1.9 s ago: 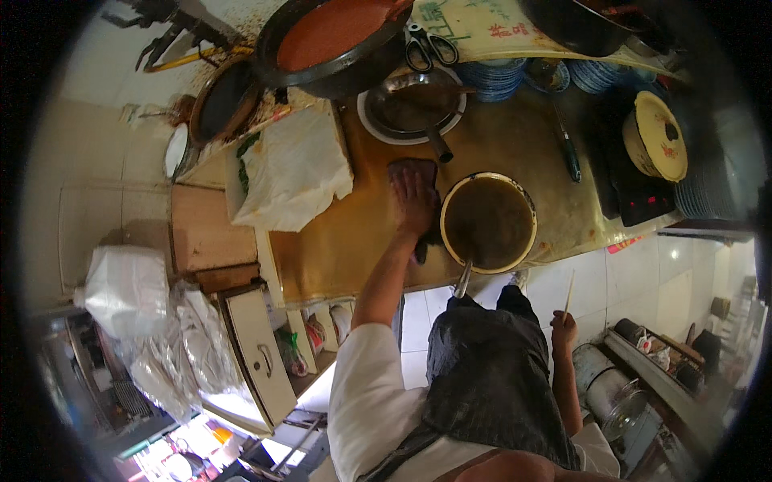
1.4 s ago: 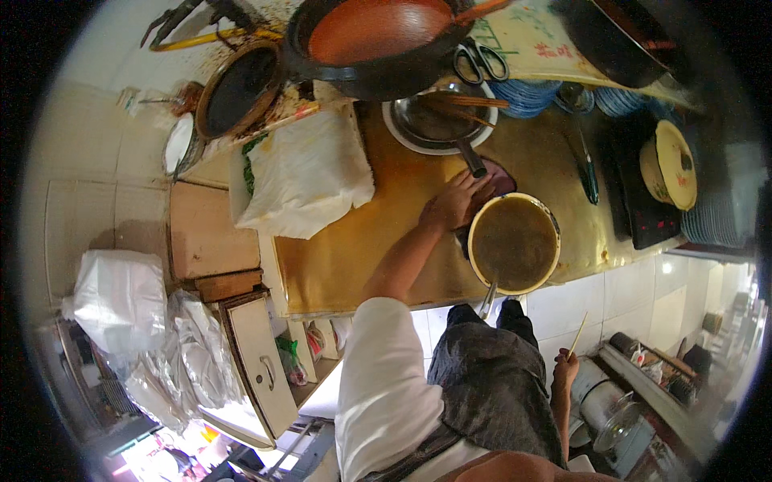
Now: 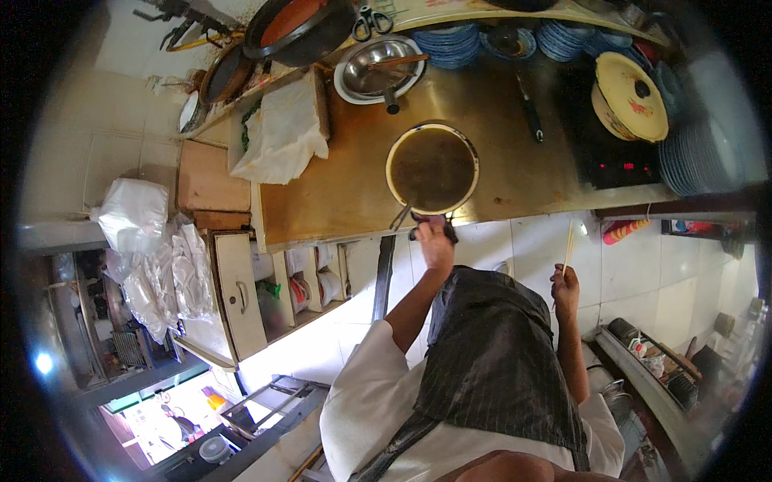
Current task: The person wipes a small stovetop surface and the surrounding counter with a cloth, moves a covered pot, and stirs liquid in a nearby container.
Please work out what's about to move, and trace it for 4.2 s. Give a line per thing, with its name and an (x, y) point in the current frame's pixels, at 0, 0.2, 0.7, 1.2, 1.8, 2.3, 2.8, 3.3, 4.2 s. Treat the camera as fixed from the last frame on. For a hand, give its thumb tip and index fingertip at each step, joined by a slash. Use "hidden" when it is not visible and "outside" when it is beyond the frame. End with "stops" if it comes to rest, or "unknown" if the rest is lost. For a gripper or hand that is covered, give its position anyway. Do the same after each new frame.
purple cleaning cloth: (433, 228) (489, 212) (523, 156) (519, 165) stops
pair of wooden chopsticks: (567, 251) (567, 245) (586, 245) (561, 238) (598, 156) (647, 86) hidden hidden hidden
left hand: (445, 236)/(439, 216) (498, 228)/(502, 213) (549, 182)/(549, 165) (568, 222)/(569, 218) (565, 157)/(565, 161) (634, 154)/(633, 148) (558, 201)/(563, 192) (360, 200)/(362, 199) (385, 188)/(395, 185)
right hand: (558, 271)/(556, 267) (560, 266)/(554, 262) (579, 261)/(568, 256) (560, 257)/(552, 254) (622, 200)/(631, 190) (645, 95)/(640, 95) (632, 53)/(630, 52) (549, 145)/(545, 140) (474, 183)/(475, 179)

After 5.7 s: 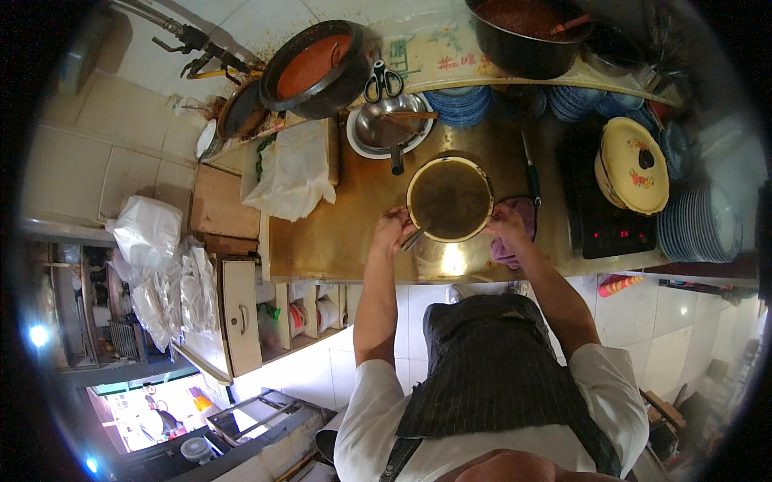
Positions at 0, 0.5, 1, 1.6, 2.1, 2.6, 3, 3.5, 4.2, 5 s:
open yellow enamel pot of brown liquid: (450, 199) (462, 179) (469, 167) (476, 168) (476, 168) (476, 168) (476, 168) (476, 168) hidden hidden
left hand: (407, 210)/(413, 207) (421, 187)/(425, 185) (430, 174)/(435, 173) (414, 190)/(417, 188) (405, 260)/(405, 258) (490, 355)/(500, 345) (522, 425)/(529, 420) (462, 459)/(479, 471) outside (512, 444)/(510, 449)
right hand: (486, 217)/(487, 215) (498, 200)/(499, 197) (506, 185)/(507, 182) (542, 224)/(541, 218) (509, 373)/(508, 375) (488, 396)/(490, 395) (522, 439)/(529, 431) (474, 437)/(485, 432) (476, 466)/(475, 463) (389, 423)/(387, 420)

